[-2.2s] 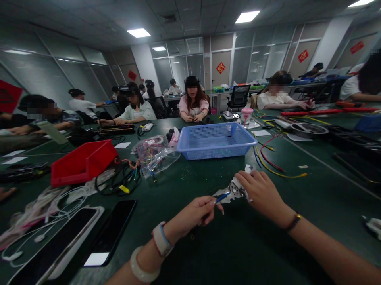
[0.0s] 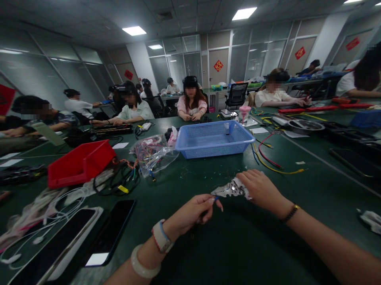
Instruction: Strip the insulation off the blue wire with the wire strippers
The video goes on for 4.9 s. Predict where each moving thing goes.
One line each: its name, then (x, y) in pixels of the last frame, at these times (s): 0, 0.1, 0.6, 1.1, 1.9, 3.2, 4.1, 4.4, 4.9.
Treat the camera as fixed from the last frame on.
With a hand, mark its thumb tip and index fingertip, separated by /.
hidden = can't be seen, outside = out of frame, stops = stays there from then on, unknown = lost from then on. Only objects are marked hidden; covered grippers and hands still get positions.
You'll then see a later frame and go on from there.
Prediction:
blue wire: (215, 198) (215, 199) (216, 202) (219, 207) (222, 207) (222, 207) (218, 207) (220, 206) (222, 210)
left hand: (216, 199)/(221, 209) (216, 199)/(222, 209) (217, 201)/(225, 211) (223, 210)/(228, 212) (226, 213)/(230, 214) (222, 212)/(230, 220) (219, 207)/(229, 215) (221, 209)/(230, 214) (225, 218)/(232, 221)
right hand: (243, 188)/(236, 181) (244, 186)/(235, 176) (249, 182)/(235, 172) (249, 190)/(231, 170) (240, 183)/(232, 178) (245, 184)/(232, 175) (244, 183)/(237, 178) (247, 186)/(235, 175) (247, 187)/(234, 172)

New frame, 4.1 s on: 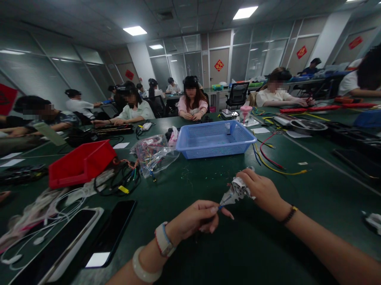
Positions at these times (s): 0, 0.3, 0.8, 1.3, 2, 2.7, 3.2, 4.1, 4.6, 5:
blue wire: (220, 208) (222, 207) (223, 212) (224, 212) (217, 196) (218, 199) (218, 200) (220, 212) stops
wire strippers: (236, 190) (236, 189) (234, 189) (232, 190) (230, 180) (232, 184) (231, 185) (230, 187) stops
white tissue: (240, 183) (240, 182) (238, 182) (236, 183) (236, 175) (237, 182) (236, 182) (233, 181) (234, 182) (234, 184)
left hand: (220, 208)/(231, 217) (222, 211)/(231, 216) (227, 220)/(234, 223) (229, 220)/(233, 222) (217, 195)/(227, 199) (220, 200)/(228, 201) (221, 202)/(226, 204) (228, 216)/(230, 216) (228, 219)/(232, 219) (228, 219)/(232, 218)
right hand: (246, 183)/(238, 178) (249, 186)/(236, 175) (249, 188)/(235, 173) (248, 190)/(231, 171) (244, 181)/(233, 170) (239, 188)/(232, 178) (242, 188)/(230, 179) (244, 195)/(228, 171) (242, 190)/(231, 176) (241, 186)/(234, 179)

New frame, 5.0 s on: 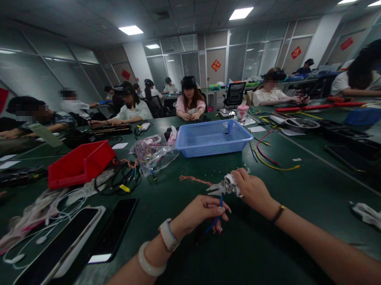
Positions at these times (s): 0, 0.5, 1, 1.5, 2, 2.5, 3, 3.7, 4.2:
blue wire: (221, 206) (215, 203) (217, 196) (214, 195) (212, 191) (208, 183) (205, 175) stops
wire strippers: (227, 185) (233, 183) (259, 157) (247, 128) (244, 142) (238, 164) (233, 174) (234, 179) (234, 175)
white tissue: (232, 180) (238, 176) (265, 154) (255, 161) (243, 169) (228, 179) (223, 184) (225, 197) (220, 191)
left hand: (227, 211)/(230, 211) (222, 204)/(227, 208) (217, 204)/(222, 209) (215, 201)/(216, 206) (215, 197)/(216, 188) (228, 187)/(224, 171) (227, 185)/(226, 176) (227, 196)/(224, 183) (220, 187)/(213, 188)
right hand: (239, 182)/(232, 175) (241, 178)/(237, 173) (263, 161)/(258, 156) (255, 130)/(253, 127) unknown

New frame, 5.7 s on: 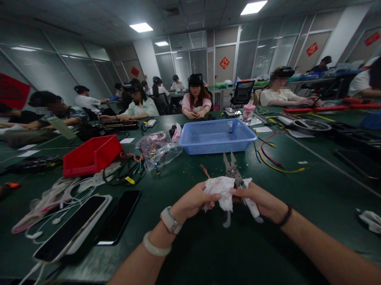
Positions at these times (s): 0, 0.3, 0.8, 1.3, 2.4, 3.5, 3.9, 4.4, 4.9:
wire strippers: (233, 173) (234, 174) (231, 177) (232, 174) (234, 173) (229, 177) stops
white tissue: (220, 189) (220, 189) (223, 195) (222, 193) (226, 194) (230, 202) (222, 195) (219, 194) (220, 198)
left hand: (225, 197)/(224, 185) (225, 197)/(223, 186) (235, 207)/(225, 201) (228, 204)/(224, 198) (221, 195)/(216, 178) (231, 197)/(220, 181) (237, 214)/(220, 177) (225, 190)/(222, 179) (224, 187)/(223, 180)
right hand: (230, 192)/(222, 182) (230, 191)/(223, 183) (231, 195)/(221, 182) (232, 191)/(222, 179) (230, 191)/(222, 178) (226, 193)/(222, 188) (226, 192)/(223, 188) (228, 190)/(224, 189) (226, 189)/(230, 194)

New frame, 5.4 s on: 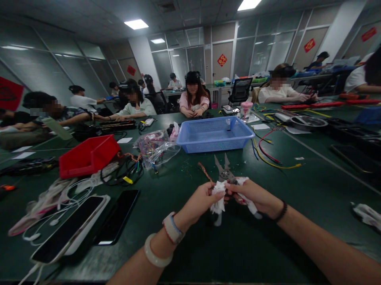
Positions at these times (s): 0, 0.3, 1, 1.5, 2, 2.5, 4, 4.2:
blue wire: (207, 176) (207, 176) (207, 176) (207, 176) (207, 176) (207, 176) (209, 174) (204, 166)
wire strippers: (225, 175) (224, 173) (220, 170) (221, 170) (231, 174) (234, 170) (242, 161) (244, 160)
white tissue: (218, 196) (217, 194) (216, 192) (217, 193) (222, 197) (224, 194) (236, 174) (236, 171)
left hand: (228, 194)/(225, 187) (226, 191)/(225, 186) (223, 187)/(221, 181) (225, 189)/(222, 182) (229, 196)/(218, 174) (227, 194)/(222, 179) (209, 180)/(209, 185) (206, 173)/(208, 180)
right hand: (224, 184)/(229, 191) (233, 170)/(228, 184) (231, 172)/(237, 191) (228, 181)/(228, 190) (227, 195)/(225, 198) (228, 186)/(223, 191) (231, 174)/(228, 171) (235, 172)/(231, 168)

